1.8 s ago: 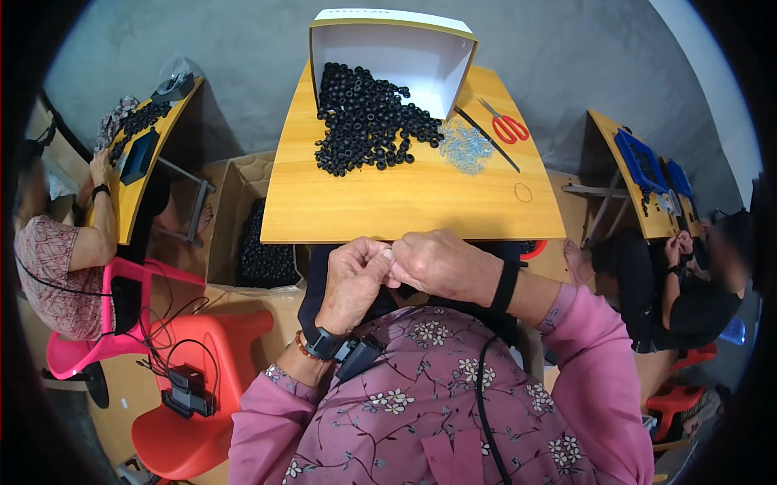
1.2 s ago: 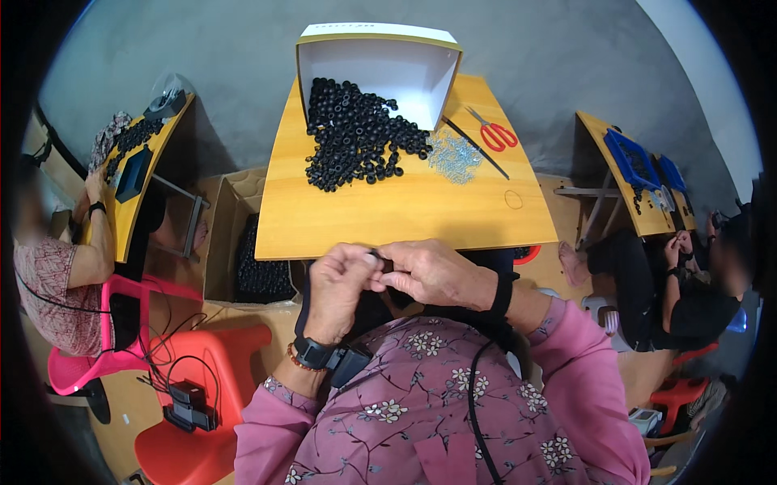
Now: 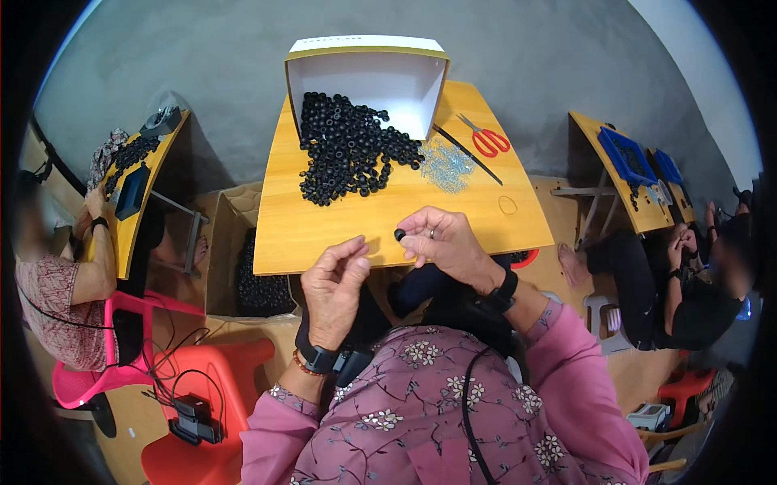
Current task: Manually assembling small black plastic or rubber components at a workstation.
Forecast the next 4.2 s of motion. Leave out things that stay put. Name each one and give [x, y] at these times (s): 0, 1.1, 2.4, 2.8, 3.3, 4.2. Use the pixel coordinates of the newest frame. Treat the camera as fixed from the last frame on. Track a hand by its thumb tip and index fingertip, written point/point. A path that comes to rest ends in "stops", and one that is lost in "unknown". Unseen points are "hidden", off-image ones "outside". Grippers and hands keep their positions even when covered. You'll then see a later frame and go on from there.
black plastic ring: [399, 234] [379, 272] hidden [380, 271] stops
small silver metal spring: hidden hidden hidden hidden [457, 199] [380, 269]
left hand: [365, 260]/[360, 242] [380, 276]/[373, 274] unknown
right hand: [406, 240]/[401, 231] [468, 184]/[467, 183] [472, 184]/[467, 181] [482, 177]/[476, 177] [462, 200]/[464, 199] [393, 265]/[386, 263]

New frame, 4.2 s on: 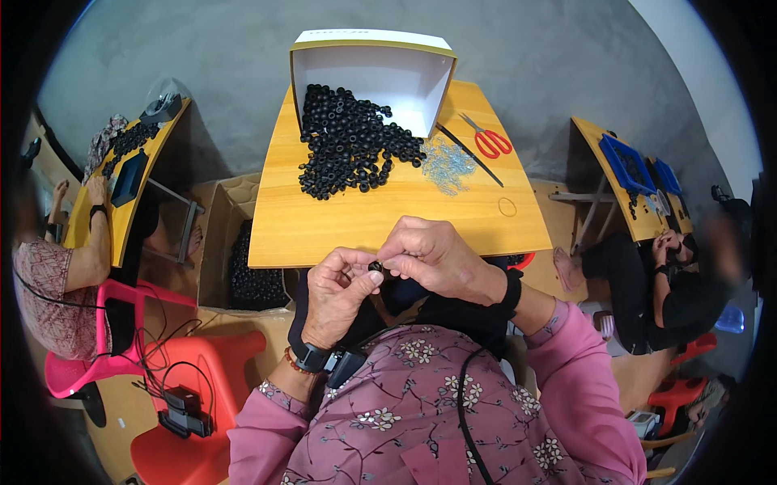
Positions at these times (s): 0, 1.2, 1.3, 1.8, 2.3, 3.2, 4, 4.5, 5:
black plastic ring: [375, 267] [369, 267] [365, 261] [344, 250] [331, 244] [338, 250] [365, 260] stops
black plastic ring cap: [364, 187] [364, 187] [364, 187] [355, 183] [360, 213] [374, 229] [385, 250] [375, 258] [374, 259]
small silver metal spring: [378, 266] hidden hidden [344, 248] [331, 244] [337, 248] [365, 259] stops
left hand: [379, 274]/[374, 262] [368, 266]/[367, 256] [368, 265]/[364, 257] [348, 254]/[342, 246] [336, 247]/[330, 240] [341, 253]/[338, 241] [367, 266]/[364, 251] [372, 268]/[368, 256] [373, 268]/[367, 259]
right hand: [391, 262]/[384, 260] [385, 280]/[360, 261] [385, 271]/[365, 256] [362, 185]/[357, 178] [369, 213]/[368, 208] [378, 232]/[374, 228] [392, 251]/[386, 248] [385, 254]/[377, 253] [379, 251]/[374, 254]

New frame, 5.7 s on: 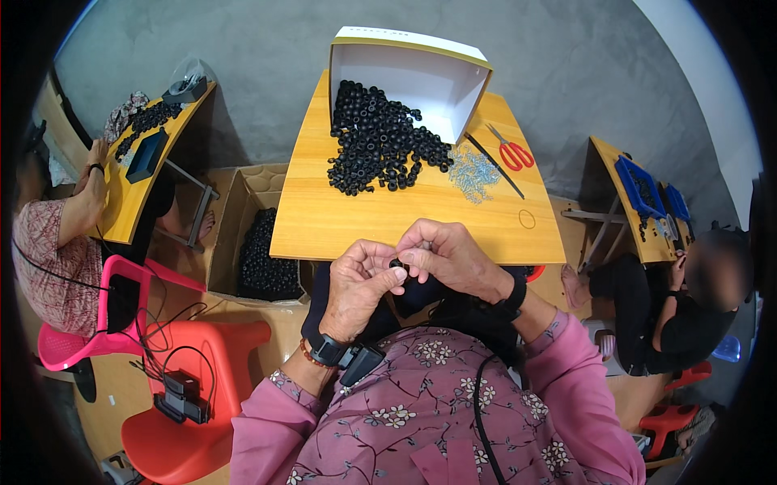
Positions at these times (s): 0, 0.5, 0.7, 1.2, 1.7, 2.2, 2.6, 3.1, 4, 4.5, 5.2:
black plastic ring: [396, 264] [397, 265] [398, 265] [397, 264] [398, 265] [402, 274] [407, 281] stops
black plastic ring cap: [403, 263] [404, 265] [402, 264] [402, 258] [403, 265] [408, 276] stops
left hand: [402, 267]/[395, 256] [395, 267]/[396, 257] [392, 267]/[395, 258] [392, 265]/[393, 256] [394, 268]/[397, 258] [395, 274]/[400, 265] [398, 279]/[403, 271] [397, 279]/[402, 272] [393, 272]/[404, 269] [401, 275]/[407, 278] [399, 278]/[404, 283]
right hand: [405, 253]/[401, 255] [407, 257]/[401, 259] [410, 258]/[401, 259] [412, 255]/[403, 250] [411, 262]/[404, 258] [417, 267]/[408, 264] [418, 276]/[410, 270] [418, 278]/[405, 271] [405, 291]/[401, 268] stops

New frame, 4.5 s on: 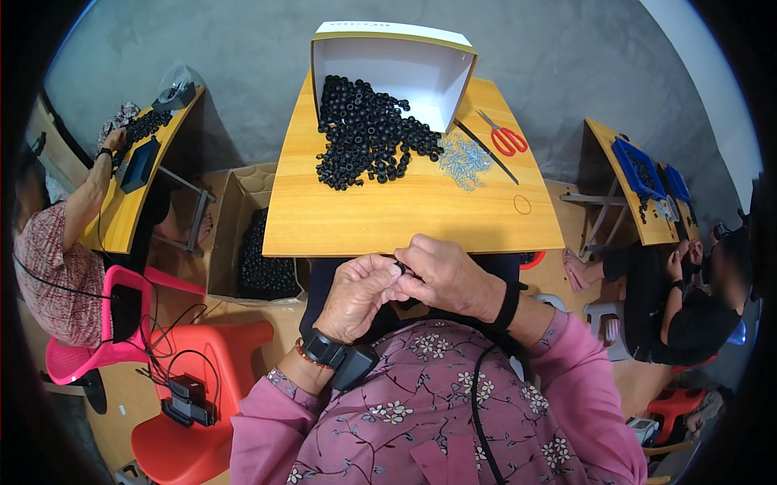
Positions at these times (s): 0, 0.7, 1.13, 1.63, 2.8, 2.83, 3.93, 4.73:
right hand: [402, 281]/[399, 257] [402, 286]/[395, 263] [409, 289]/[410, 274] [406, 287]/[397, 264] [404, 291]/[419, 277] stops

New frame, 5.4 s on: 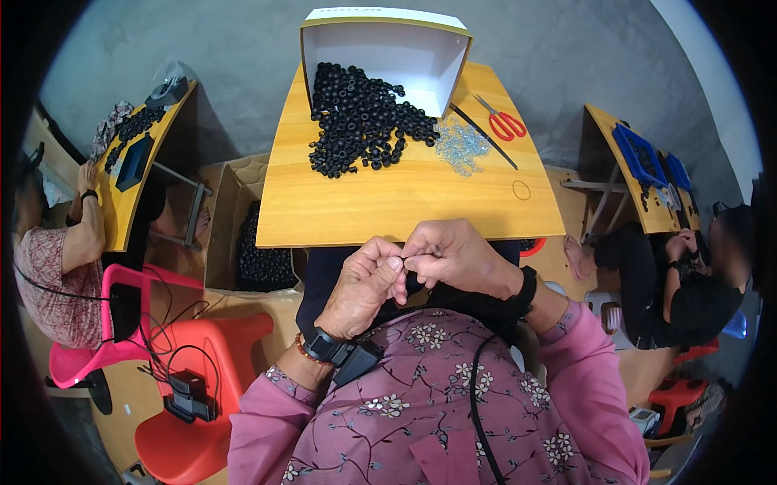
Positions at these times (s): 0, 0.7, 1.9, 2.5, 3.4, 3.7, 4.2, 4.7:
black plastic ring: [401, 259] [400, 257] [396, 257] [394, 258] [394, 252] [393, 252] [388, 253] [387, 250]
black plastic ring cap: [410, 259] [409, 254] [401, 254] [398, 258] hidden hidden [390, 253] [390, 250]
left hand: [396, 257]/[403, 260] [386, 250]/[401, 253] [385, 248]/[399, 254] [386, 248]/[392, 258] [386, 248]/[388, 251] [388, 248]/[391, 253] [378, 246]/[386, 249] [378, 250]/[386, 249]
right hand: [413, 263]/[409, 261] [421, 252]/[409, 247] [414, 254]/[405, 251] [412, 256]/[393, 246] [404, 249]/[398, 248] [401, 254]/[395, 248] [386, 271]/[384, 243] [392, 263]/[387, 237]

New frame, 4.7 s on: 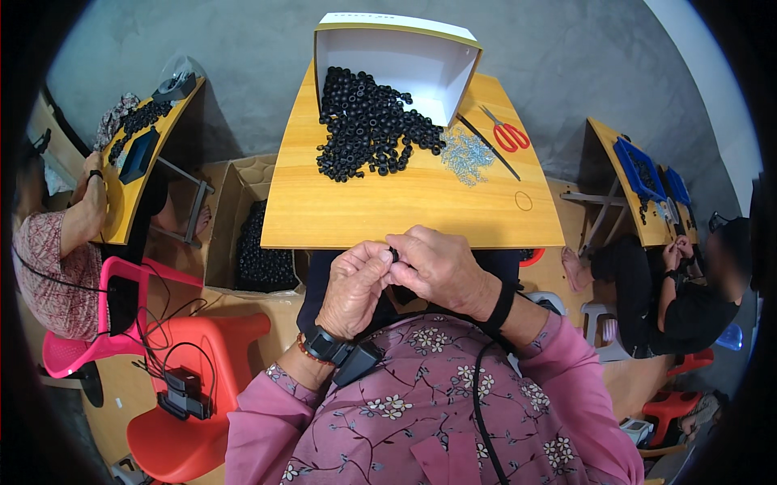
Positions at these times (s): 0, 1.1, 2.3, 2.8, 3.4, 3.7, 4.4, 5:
right hand: [397, 268]/[394, 242] [408, 257]/[388, 240] [414, 267]/[397, 252] [391, 273]/[397, 252] [395, 273]/[396, 251] [397, 274]/[398, 256] [399, 271]/[396, 253] [390, 265]/[384, 239]

